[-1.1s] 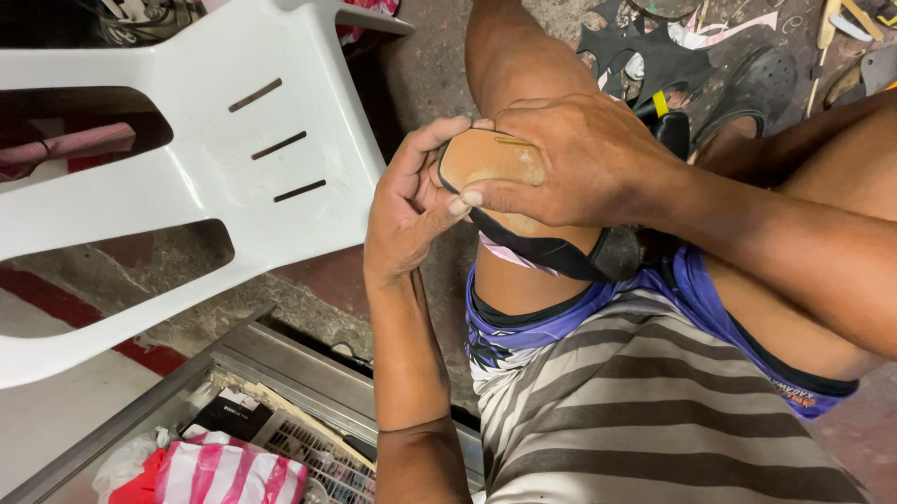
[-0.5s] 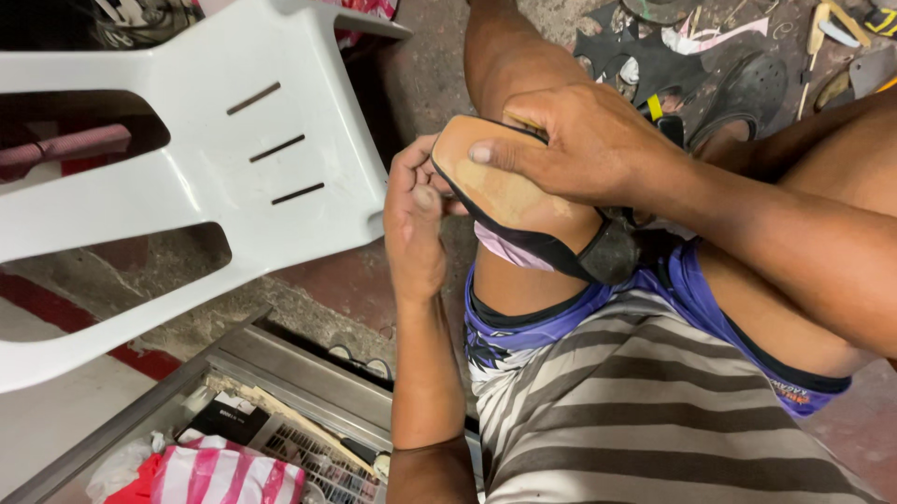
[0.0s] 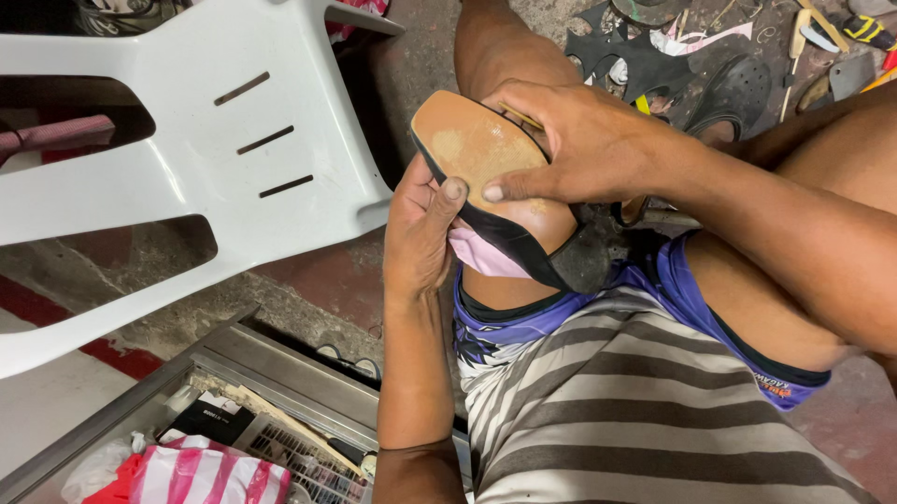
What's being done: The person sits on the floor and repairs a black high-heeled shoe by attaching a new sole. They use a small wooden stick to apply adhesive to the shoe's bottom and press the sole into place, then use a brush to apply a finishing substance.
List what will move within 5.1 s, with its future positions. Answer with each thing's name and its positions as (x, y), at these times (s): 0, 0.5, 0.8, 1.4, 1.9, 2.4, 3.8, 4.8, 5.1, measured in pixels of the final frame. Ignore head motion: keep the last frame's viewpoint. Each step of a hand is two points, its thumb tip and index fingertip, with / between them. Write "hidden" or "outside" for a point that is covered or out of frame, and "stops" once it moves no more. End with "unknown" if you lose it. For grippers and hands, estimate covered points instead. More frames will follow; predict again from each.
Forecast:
black heeled shoe with tan sole: (505, 189) (501, 174) (486, 187) (438, 136) (575, 24) (632, 0) (619, 48) (540, 83) (528, 34)
small wooden stick: (521, 116) (532, 110) (508, 123) (568, 125) (623, 126) (642, 127) hidden (774, 75) (751, 73)
red and cream rubber piece: hidden hidden hidden hidden hidden hidden hidden (775, 234) (731, 224)
small pink sheet scrap: (484, 255) (482, 257) (470, 253) (420, 195) (507, 87) stops
left hand: (459, 179)/(461, 133) (480, 200)/(443, 127) (460, 194)/(437, 122) (377, 112)/(376, 53) (418, 57)/(415, 7) (601, 93)/(579, 55) (615, 88)/(608, 59) (534, 110)/(524, 71) (552, 104)/(538, 60)
right hand: (486, 191)/(485, 124) (489, 184)/(495, 133) (474, 179)/(488, 129) (516, 229)/(499, 170) (596, 177)/(570, 110) (616, 163)/(611, 88) outside (801, 104)/(802, 104) (696, 232)/(712, 237)

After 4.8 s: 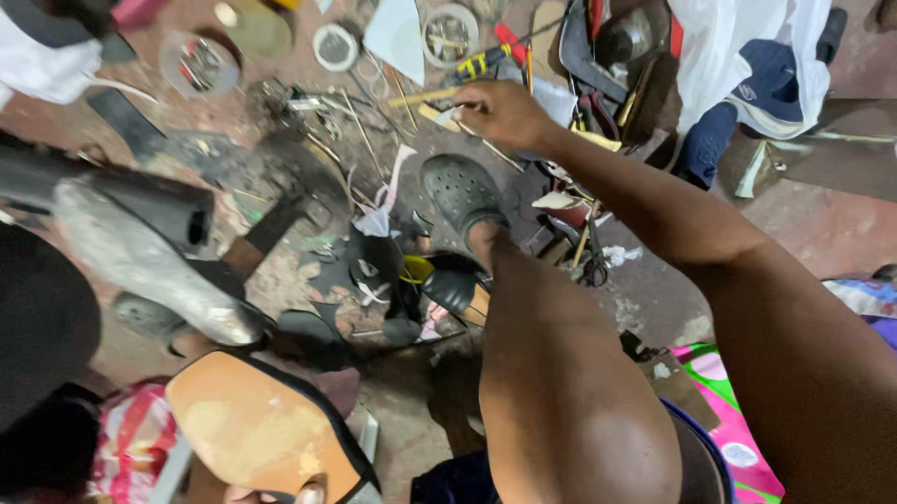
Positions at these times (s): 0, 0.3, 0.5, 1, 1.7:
black heeled shoe with tan sole: (273, 434) (214, 463) (247, 451) (330, 431) (463, 495)
small wooden stick: (425, 97) (411, 115) stops
red and cream rubber piece: (563, 207) (533, 220) (546, 196) (592, 190) outside
left hand: (292, 464)/(253, 449) (295, 450)/(251, 433) (290, 453)/(248, 426) (349, 479)/(313, 425) outside/(414, 478)
right hand: (459, 118)/(462, 108) (526, 231)/(541, 212) (543, 224)/(555, 205) (601, 178)/(597, 134) (509, 441)/(494, 397)

